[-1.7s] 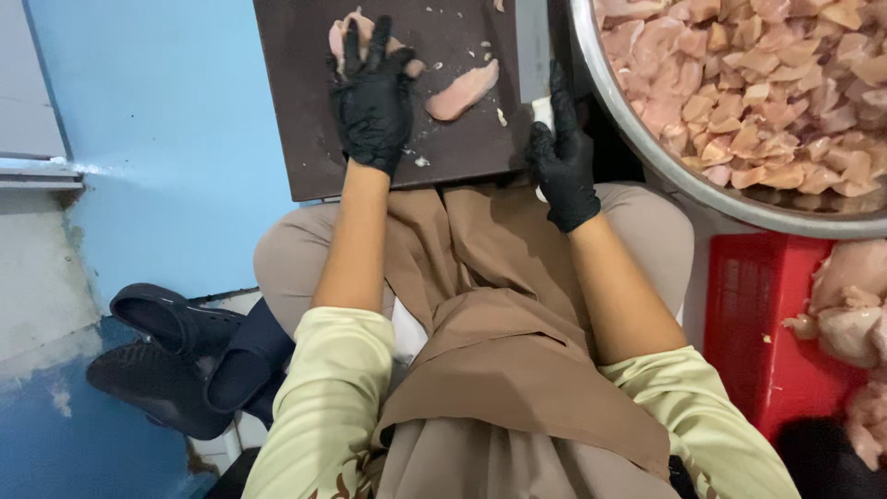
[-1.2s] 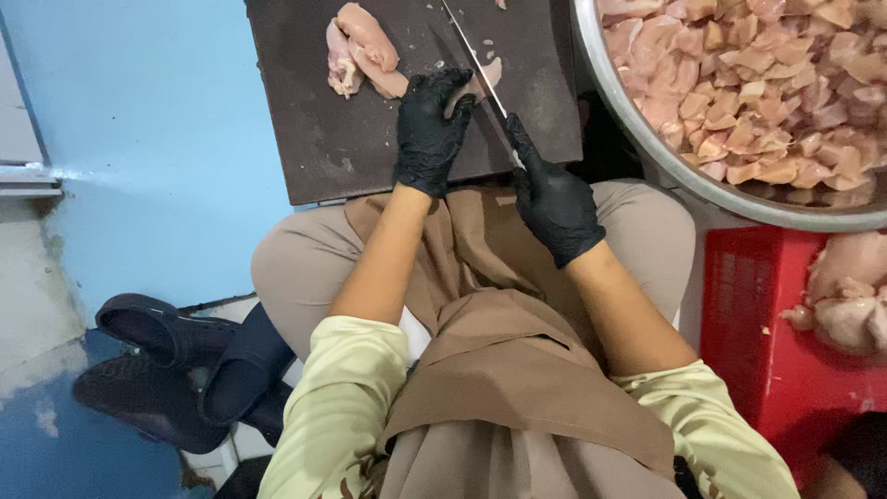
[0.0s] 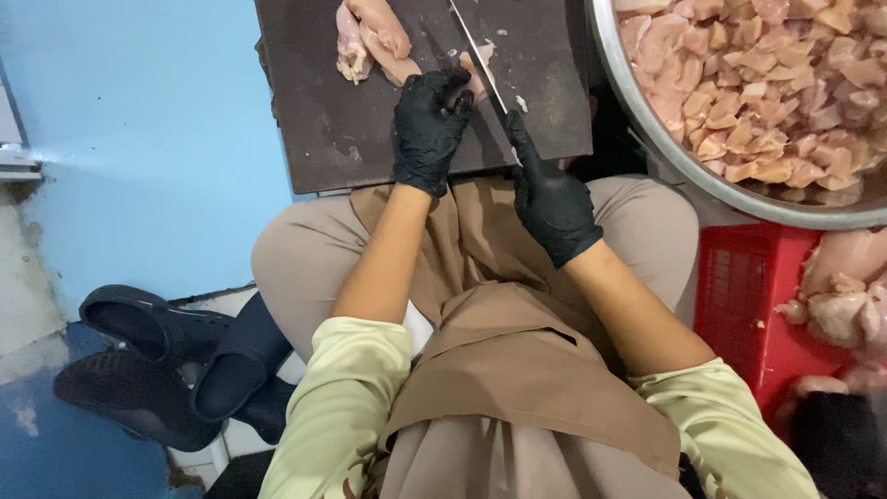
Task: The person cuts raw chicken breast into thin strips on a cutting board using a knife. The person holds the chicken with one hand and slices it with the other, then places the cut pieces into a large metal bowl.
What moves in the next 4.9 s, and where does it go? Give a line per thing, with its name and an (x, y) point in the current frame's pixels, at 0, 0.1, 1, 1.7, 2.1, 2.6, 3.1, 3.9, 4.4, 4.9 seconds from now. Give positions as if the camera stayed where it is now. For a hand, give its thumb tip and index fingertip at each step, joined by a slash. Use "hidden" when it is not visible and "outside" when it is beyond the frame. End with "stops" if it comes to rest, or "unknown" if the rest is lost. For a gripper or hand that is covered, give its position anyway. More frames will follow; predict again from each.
white-handled kitchen knife: (486, 78) (487, 80) (484, 79) (502, 72) (486, 72) (468, 79) (493, 118) (610, 43) (609, 58) (588, 44)
tapered raw chicken strip: (474, 75) (476, 74) (476, 81) (469, 87) (469, 89) (474, 87) (445, 73) (530, 46) hidden hidden
thick raw chicken strip: (381, 24) (381, 24) (381, 24) (381, 24) (381, 24) (381, 24) (381, 24) (381, 24) (381, 24) outside
left hand: (465, 94)/(461, 73) (465, 93)/(461, 72) (471, 99)/(464, 73) (462, 96)/(458, 74) (454, 100)/(447, 84) (461, 101)/(459, 88) (452, 76)/(442, 72) (527, 55)/(527, 37) outside outside
right hand: (520, 174)/(517, 119) (521, 175)/(517, 123) (522, 173)/(516, 117) (530, 167)/(529, 112) (516, 160)/(513, 105) (504, 169)/(499, 110) (524, 194)/(523, 146) (604, 96)/(631, 42) (606, 108)/(628, 56) (585, 107)/(603, 56)

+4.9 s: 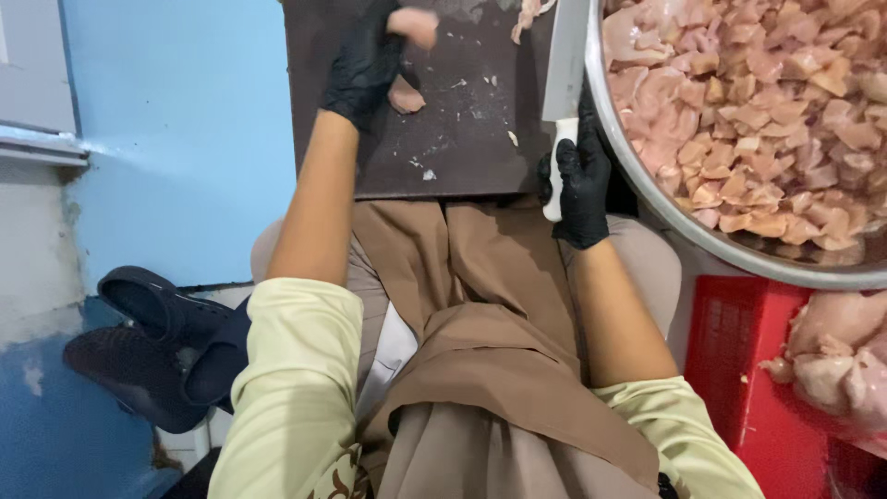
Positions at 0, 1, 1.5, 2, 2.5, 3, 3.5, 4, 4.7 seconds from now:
white-handled kitchen knife: (565, 90) (490, 99) (480, 78) (501, 86) (483, 107) (486, 117) (470, 103) (462, 88) (572, 76)
thick raw chicken strip: (412, 26) (500, 101) (500, 96) (485, 111) (501, 108) (504, 110) (479, 121) (482, 116) (498, 99)
left hand: outside (473, 117)/(474, 93) (475, 114)/(477, 98) (456, 102)/(458, 84) (466, 118)/(464, 101) (465, 118)/(464, 102) (460, 131)/(455, 113) (468, 130)/(462, 110) (498, 111)/(488, 68)
right hand: (560, 145)/(580, 102) (518, 187)/(513, 136) (506, 153)/(500, 102) (517, 155)/(516, 102) (512, 200)/(509, 148) (512, 201)/(504, 148) (495, 196)/(495, 144) (484, 172)/(484, 116) (566, 125)/(587, 80)

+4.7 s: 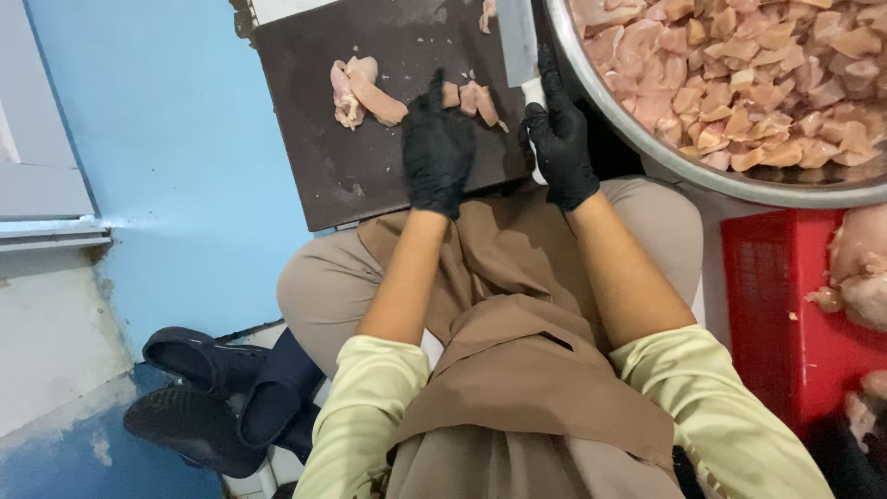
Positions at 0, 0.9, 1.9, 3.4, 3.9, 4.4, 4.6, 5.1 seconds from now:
white-handled kitchen knife: (524, 62) hidden (488, 81) (437, 113) (423, 104) (437, 108) (424, 119) (422, 123)
long raw chicken strip: (374, 96) (374, 96) (444, 123) (447, 122) (444, 116) (431, 126) stops
left hand: (459, 115)/(438, 76) (488, 34)/(467, 22) (420, 137)/(414, 109) (428, 136)/(423, 119) (430, 134)/(424, 116) (402, 137)/(395, 122) (409, 138)/(401, 125) (411, 136)/(407, 123)
right hand: (529, 113)/(541, 63) (525, 121)/(535, 79) (504, 149)/(505, 97) (474, 192)/(465, 144) (459, 177)/(445, 120) (472, 194)/(464, 143) (464, 204)/(453, 152) (466, 208)/(456, 158)

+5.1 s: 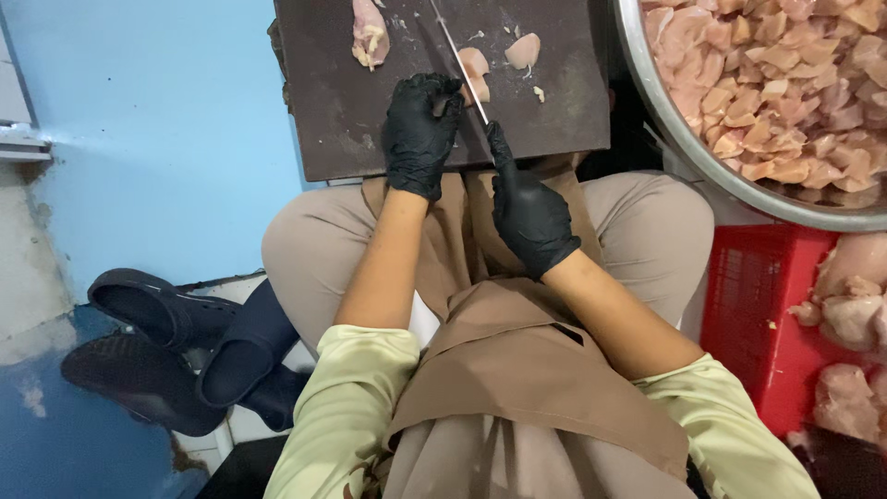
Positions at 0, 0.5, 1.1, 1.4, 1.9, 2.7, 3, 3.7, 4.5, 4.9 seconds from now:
white-handled kitchen knife: (470, 86) (461, 79) (488, 77) (544, 71) (597, 64) (587, 67) (577, 65) (516, 66) (482, 76) (474, 78)
long raw chicken strip: (471, 89) (471, 87) (452, 101) (462, 75) (535, 26) hidden hidden hidden hidden hidden
raw chicken piece with white fat: (369, 32) (369, 32) (369, 32) (369, 32) (369, 32) (382, 11) (434, 10) (479, 92) (467, 81) (470, 78)
left hand: (454, 99)/(452, 83) (457, 100)/(450, 83) (451, 116)/(446, 85) (456, 86)/(444, 60) (546, 46)/(550, 24) (404, 34)/(396, 18) (424, 19)/outside (464, 90)/(472, 69) (455, 98)/(453, 71) (457, 99)/(457, 76)
right hand: (499, 187)/(501, 132) (497, 174)/(489, 111) (510, 175)/(514, 120) (549, 139)/(567, 82) (584, 116)/(608, 77) (577, 126)/(606, 71) (568, 128)/(597, 70) (528, 162)/(538, 110) (517, 173)/(513, 120) (509, 169)/(505, 117)

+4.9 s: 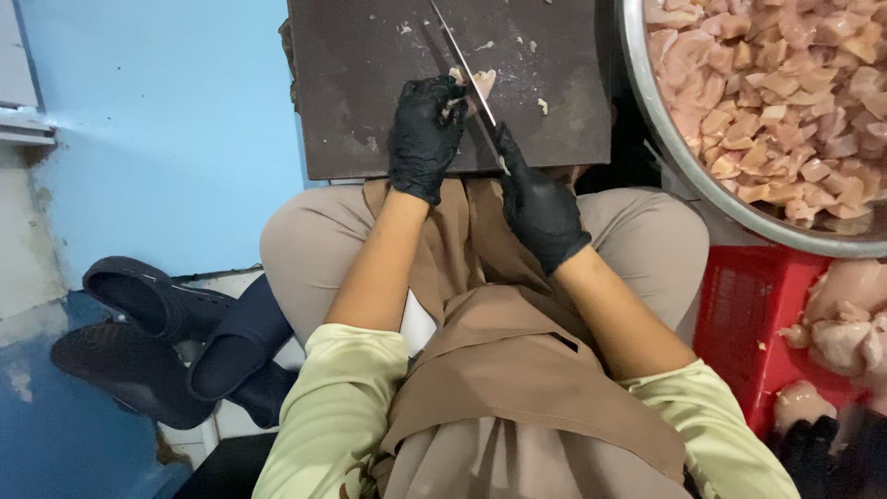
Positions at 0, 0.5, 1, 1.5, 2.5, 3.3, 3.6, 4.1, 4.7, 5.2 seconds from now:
white-handled kitchen knife: (475, 87) (486, 118) (495, 80) (468, 113) (473, 98) (487, 87) (514, 83) (501, 84) (479, 93) (461, 97)
raw chicken piece with white fat: (471, 87) (472, 88) (451, 98) (460, 94) (456, 88) (428, 102) (430, 79) (463, 85) (439, 93) (441, 86)
left hand: (458, 107)/(459, 85) (455, 105)/(457, 84) (421, 100)/(413, 83) (447, 111)/(443, 91) (436, 89)/(429, 83) (412, 81)/(418, 85) (420, 66)/(426, 54) (459, 87)/(456, 56) (424, 87)/(421, 78) (429, 86)/(426, 79)
right hand: (505, 178)/(504, 127) (512, 201)/(508, 149) (513, 170)/(512, 117) (508, 203)/(501, 151) (506, 162)/(499, 109) (512, 169)/(512, 114) (530, 144)/(541, 97) (521, 160)/(527, 110) (497, 185)/(500, 131) (489, 181)/(489, 130)

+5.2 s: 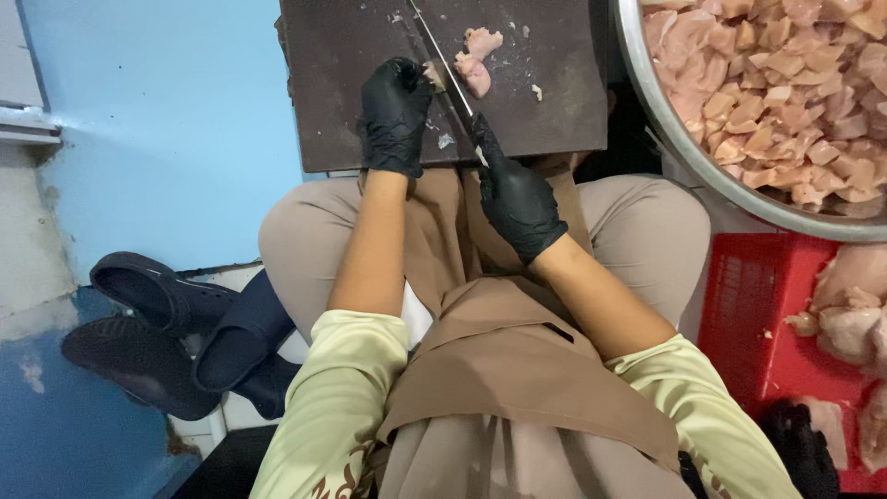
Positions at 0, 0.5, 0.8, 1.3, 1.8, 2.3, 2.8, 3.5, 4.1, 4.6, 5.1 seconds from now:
white-handled kitchen knife: (455, 87) (454, 87) (437, 78) (444, 84) (566, 55) (644, 17) (671, 8) (657, 12) (608, 22) (544, 26) (533, 50)
raw chicken piece with white fat: (434, 76) (433, 76) (437, 74) (440, 73) (440, 73) (440, 73) hidden hidden (500, 30) hidden hidden
left hand: (423, 77)/(420, 70) (434, 75)/(424, 70) (437, 76)/(431, 70) (418, 70)/(409, 62) (450, 144)/(451, 122) (540, 98)/(549, 87) outside (469, 56)/(447, 14) (468, 2)/(480, 11) outside (449, 83)/(439, 51)
right hand: (485, 171)/(483, 120) (481, 169)/(482, 116) (474, 165)/(469, 109) (489, 176)/(479, 119) (564, 107)/(589, 42) (630, 63)/(677, 11) (657, 59)/(704, 8) (641, 60)/(690, 7) (594, 82)/(631, 28) (571, 107)/(580, 51) (676, 9)/(676, 1)

